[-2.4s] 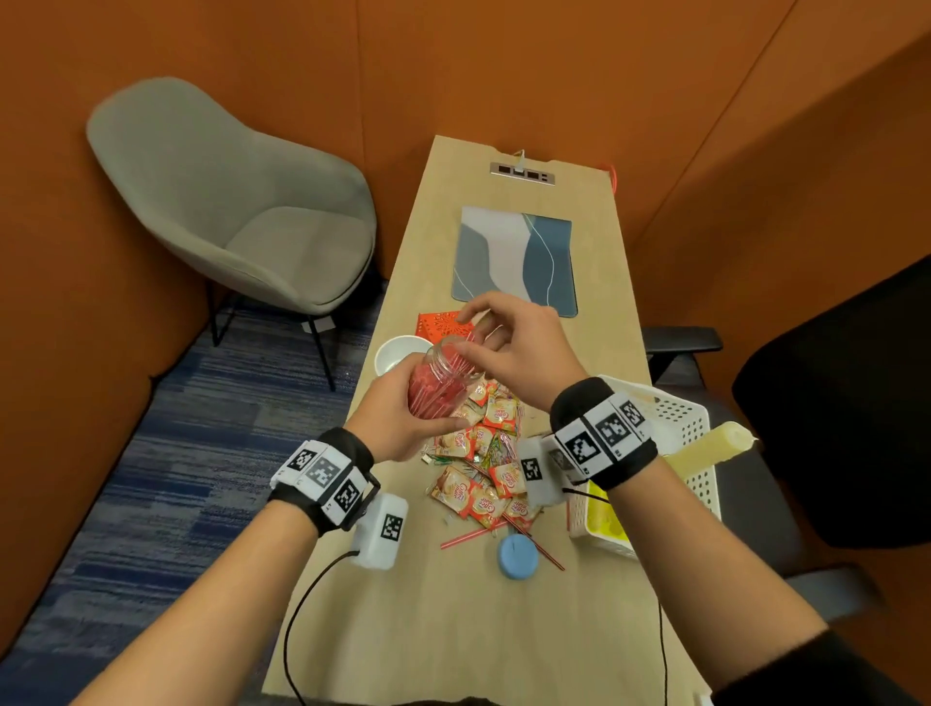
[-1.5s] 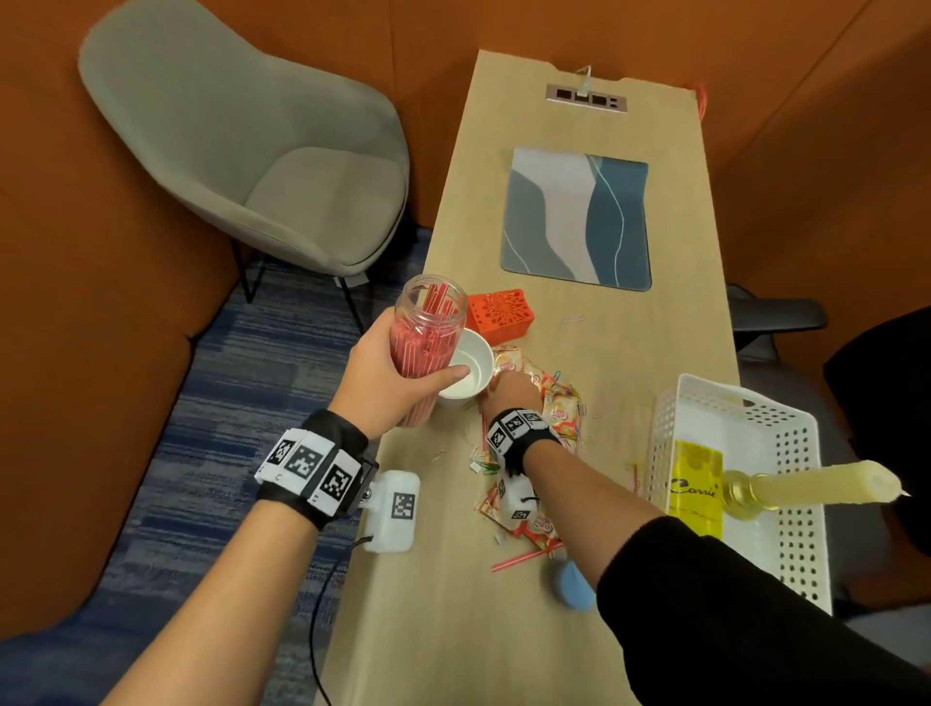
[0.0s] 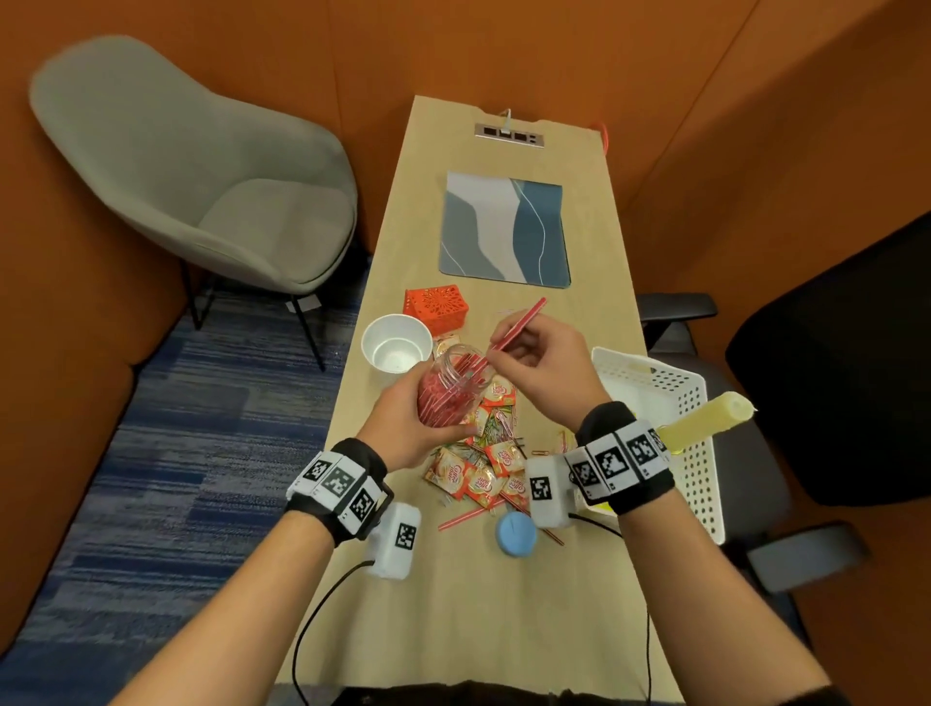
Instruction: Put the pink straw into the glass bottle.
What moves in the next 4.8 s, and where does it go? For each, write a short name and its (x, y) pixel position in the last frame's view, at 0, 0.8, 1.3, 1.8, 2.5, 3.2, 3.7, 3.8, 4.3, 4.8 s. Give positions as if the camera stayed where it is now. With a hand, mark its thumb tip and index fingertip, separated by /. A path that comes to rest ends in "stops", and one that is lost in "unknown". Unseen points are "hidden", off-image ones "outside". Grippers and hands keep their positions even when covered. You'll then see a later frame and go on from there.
clear glass bottle of pink straws: (449, 387) (476, 412) (473, 404) (478, 400) (463, 383) (450, 400) (440, 409) (440, 413) (442, 411) (434, 409)
pair of pink striped straws: (509, 335) (551, 384) (554, 372) (518, 326) (504, 339) hidden hidden hidden hidden hidden
left hand: (478, 432)/(455, 375) (496, 460)/(479, 407) (493, 448)/(474, 397) (497, 446)/(481, 391) (490, 427)/(467, 373) (479, 444)/(455, 386) (465, 454)/(445, 397) (464, 458)/(445, 402) (464, 451)/(445, 398) (458, 449)/(435, 397)
right hand: (492, 356)/(493, 342) (554, 369)/(561, 374) (548, 355)/(554, 365) (505, 341)/(506, 332) (474, 341)/(493, 346) (465, 364)/(457, 385) (524, 443)/(541, 427) (525, 455)/(544, 440) (540, 435)/(539, 421) (512, 416)/(517, 408)

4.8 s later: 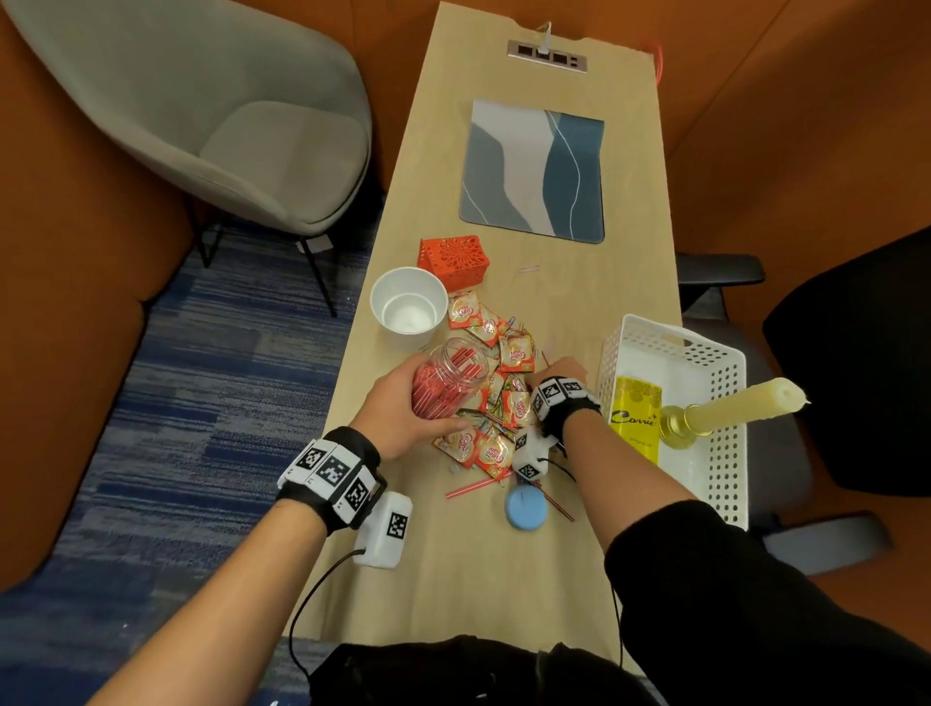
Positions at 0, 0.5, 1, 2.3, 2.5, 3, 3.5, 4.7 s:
clear glass bottle of pink straws: (447, 380) (440, 381) (427, 386) (434, 399) (456, 408) (464, 414) (459, 425) (496, 419)
pink straw: (476, 485) (476, 485) (476, 485) (532, 440) (527, 438) (514, 451) hidden (563, 357)
dark reddish straw: (554, 502) (554, 502) (554, 502) (554, 502) (554, 502) (554, 502) hidden (582, 340)
left hand: (471, 426)/(448, 366) (466, 426)/(443, 365) (450, 432)/(429, 373) (461, 448)/(439, 381) (480, 458)/(461, 393) (488, 467)/(465, 403) (483, 473)/(461, 413) (517, 470)/(500, 404)
right hand: (529, 385)/(536, 377) (498, 407)/(503, 406) (527, 390)/(527, 389) (538, 463)/(544, 478) (555, 479)/(555, 479) (534, 475)/(546, 473) (527, 497)/(539, 489) (531, 365)/(541, 359)

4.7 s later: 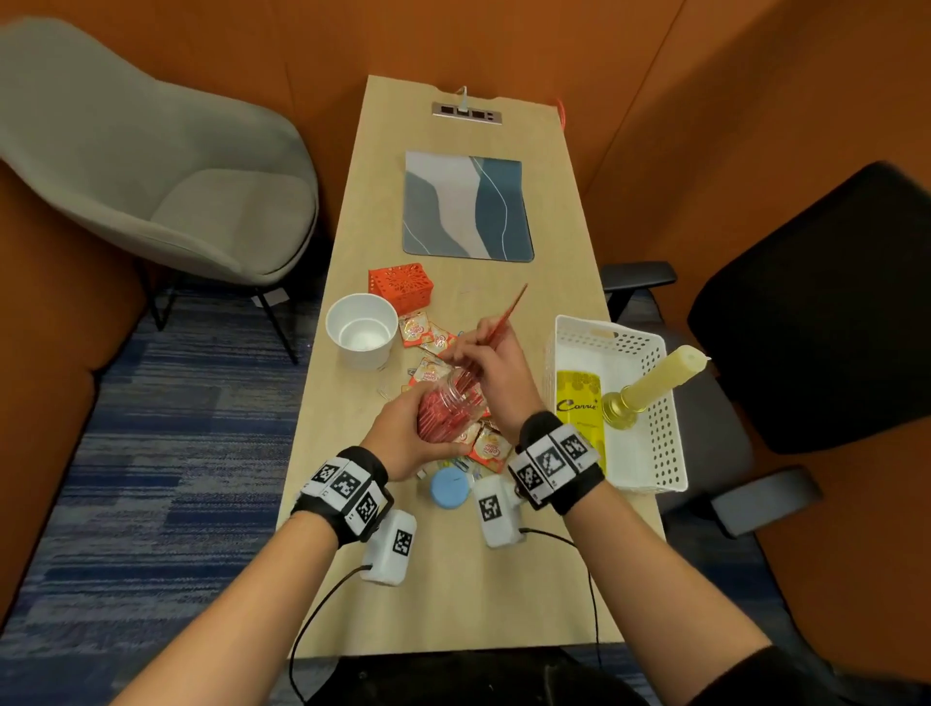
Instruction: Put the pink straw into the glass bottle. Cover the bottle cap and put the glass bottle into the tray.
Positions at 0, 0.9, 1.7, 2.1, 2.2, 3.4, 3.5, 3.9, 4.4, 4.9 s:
clear glass bottle of pink straws: (447, 408) (433, 380) (405, 296) (376, 314) (377, 340) (414, 425) (416, 425) (433, 408) (447, 387) (461, 398)
blue bottle cap: (451, 486) (451, 486) (451, 486) (451, 486) (451, 486) (441, 412) (444, 414) (473, 394) (498, 370) (509, 379)
pink straw: (492, 338) (451, 341) hidden hidden hidden hidden hidden hidden hidden hidden
dark reddish straw: (503, 320) (458, 339) hidden hidden hidden hidden hidden hidden hidden hidden
left hand: (471, 449)/(450, 395) (457, 421)/(436, 373) (437, 330)/(410, 279) (405, 347)/(379, 306) (402, 377)/(381, 336) (427, 473)/(420, 410) (425, 474)/(426, 422) (450, 455)/(443, 396) (468, 438)/(458, 384) (478, 447)/(468, 394)
right hand: (466, 347)/(473, 340) (455, 320)/(457, 323) (417, 254)/(418, 280) (456, 256)/(439, 274) (425, 372)/(429, 371) (441, 436)/(433, 388) (451, 439)/(432, 388) (448, 419)/(453, 369) (474, 398)/(468, 353) (488, 403)/(476, 362)

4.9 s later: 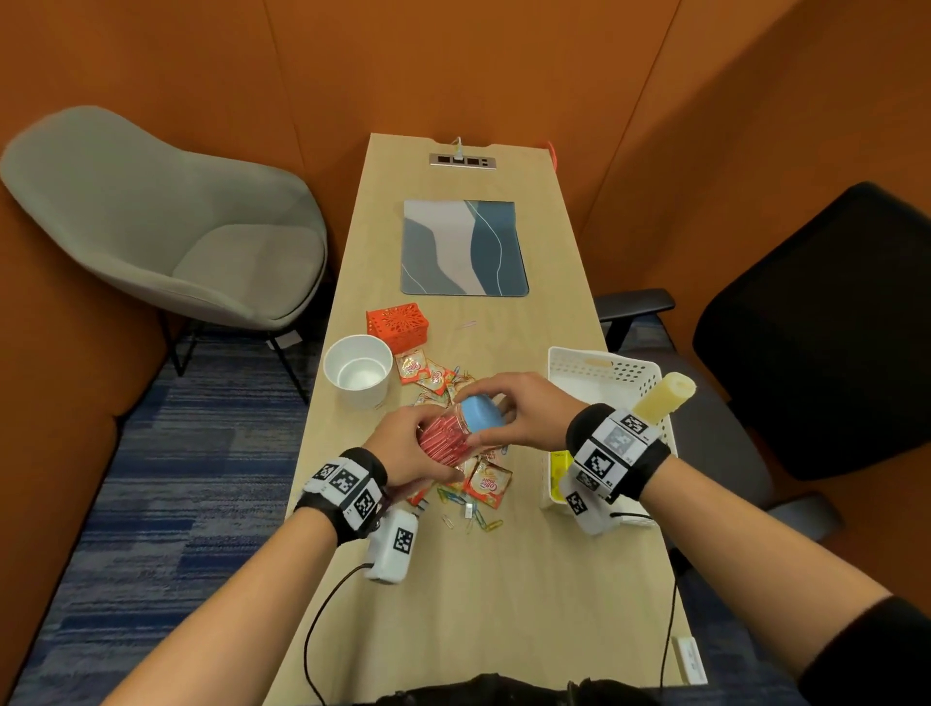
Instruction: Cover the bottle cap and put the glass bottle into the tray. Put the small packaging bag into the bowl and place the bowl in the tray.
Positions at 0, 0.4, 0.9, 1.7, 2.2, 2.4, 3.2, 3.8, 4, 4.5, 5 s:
clear glass bottle of pink straws: (448, 434) (436, 422) (448, 414) (459, 425) (486, 432) (515, 436) (616, 377) stops
blue bottle cap: (482, 415) (480, 402) (483, 383) (491, 409) (513, 406) (539, 406) (627, 341) (648, 359) stops
white bowl: (358, 367) (358, 367) (358, 367) (358, 367) (358, 367) (358, 367) (358, 367) (358, 367) (358, 367) (369, 357) (326, 385)
left hand: (465, 482)/(457, 430) (453, 456)/(447, 402) (463, 449)/(450, 395) (473, 461)/(463, 407) (508, 470)/(495, 422) (540, 472)/(522, 433) (412, 472)/(351, 442) (380, 451)/(324, 431) (369, 446)/(325, 430) (304, 369)/(316, 394) (309, 379)/(310, 383)
right hand: (470, 438)/(460, 398) (453, 392)/(478, 398) (462, 372)/(474, 383) (489, 360)/(499, 408) (488, 417)/(495, 392) (511, 404)/(530, 399) (616, 349)/(632, 336) (531, 322)/(548, 306) (399, 340)/(415, 338) (399, 354)/(395, 361) (403, 427)/(408, 408)

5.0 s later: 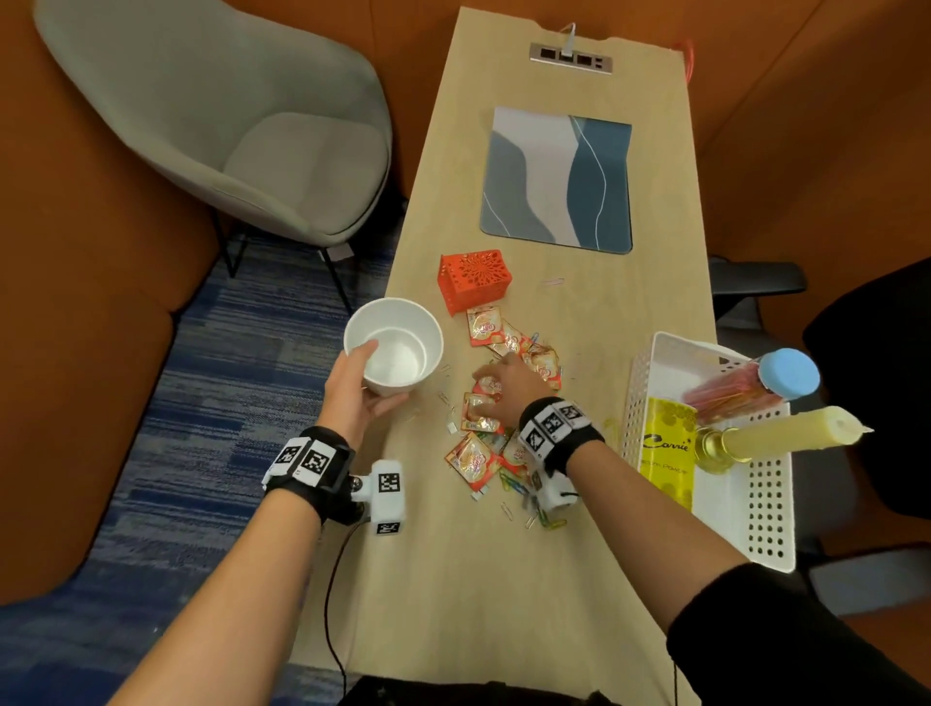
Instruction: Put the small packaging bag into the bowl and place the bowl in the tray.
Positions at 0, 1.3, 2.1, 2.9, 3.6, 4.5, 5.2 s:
white bowl: (393, 345) (435, 335) (473, 353) (471, 364) (460, 349) (437, 373) (415, 436)
bunch of small orange packets: (508, 345) (491, 315) (496, 347) (477, 362) (456, 347) (433, 384) (403, 464)
bunch of small orange packets: (477, 441) (477, 441) (477, 441) (477, 441) (477, 441) (493, 423) (472, 470)
left hand: (379, 345)/(376, 342) (422, 324)/(415, 323) (461, 332)/(461, 336) (468, 338)/(452, 331) (447, 322)/(433, 321) (422, 352)/(414, 348) (395, 417)/(390, 410)
right hand: (473, 404)/(479, 380) (480, 335)/(503, 310) (487, 348)/(489, 323) (480, 337)/(482, 316) (520, 330)/(521, 328) (506, 415)/(515, 396) (470, 463)/(478, 440)

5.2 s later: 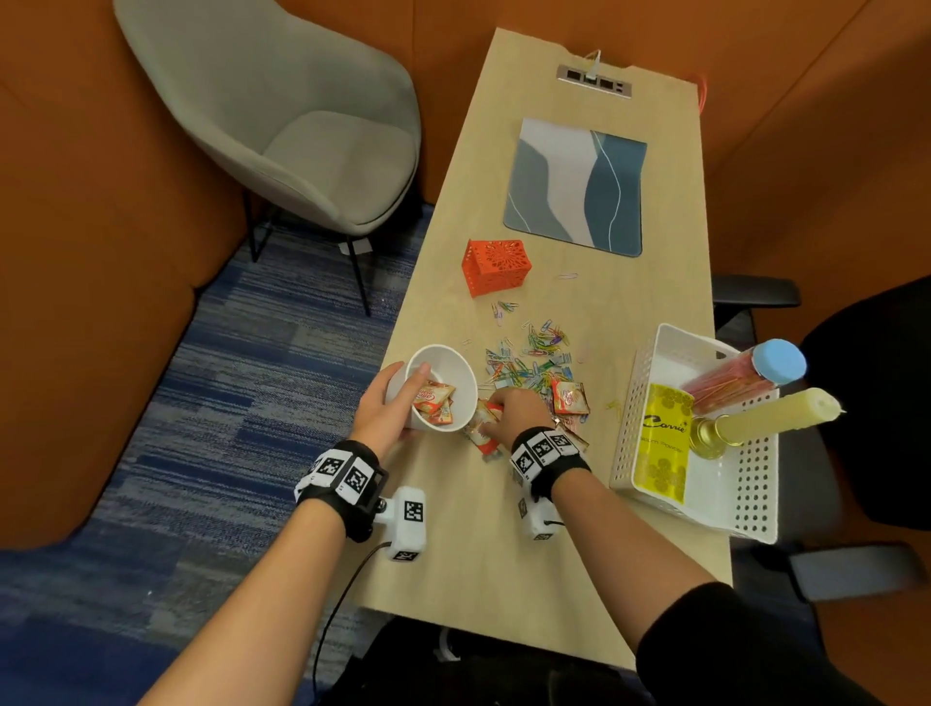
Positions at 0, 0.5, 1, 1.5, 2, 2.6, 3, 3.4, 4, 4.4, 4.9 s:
white bowl: (439, 389) (461, 391) (486, 376) (493, 363) (492, 371) (494, 384) (484, 376) (492, 367) (514, 350) (522, 338) (527, 332)
bunch of small orange packets: (433, 402) (451, 407) (471, 391) (489, 377) (487, 385) (490, 400) (481, 393) hidden hidden hidden hidden
bunch of small orange packets: (487, 426) (488, 373) (481, 389) (491, 365) (489, 374) (490, 387) (481, 381) hidden hidden hidden hidden
bunch of small orange packets: (567, 402) (567, 402) (567, 402) (567, 402) (538, 420) (550, 448) (586, 373) (518, 377) (523, 348) (547, 324) (534, 325)
left hand: (425, 366)/(418, 365) (447, 363)/(446, 362) (488, 345)/(477, 344) (482, 334)/(480, 338) (485, 340)/(482, 345) (490, 352)/(481, 354) (482, 341)/(468, 346) (490, 330)/(484, 344) (514, 312)/(502, 325) (518, 300)/(510, 314) (518, 294)/(516, 318)
right hand: (483, 426)/(491, 407) (485, 367)/(499, 351) (474, 378)/(484, 378) (580, 399)/(568, 379) (534, 438)/(544, 415) (545, 451)/(558, 437) (573, 372)/(584, 344) (502, 377)/(524, 352) (532, 351)/(523, 346) (543, 324)/(545, 315) (536, 346)/(517, 333)

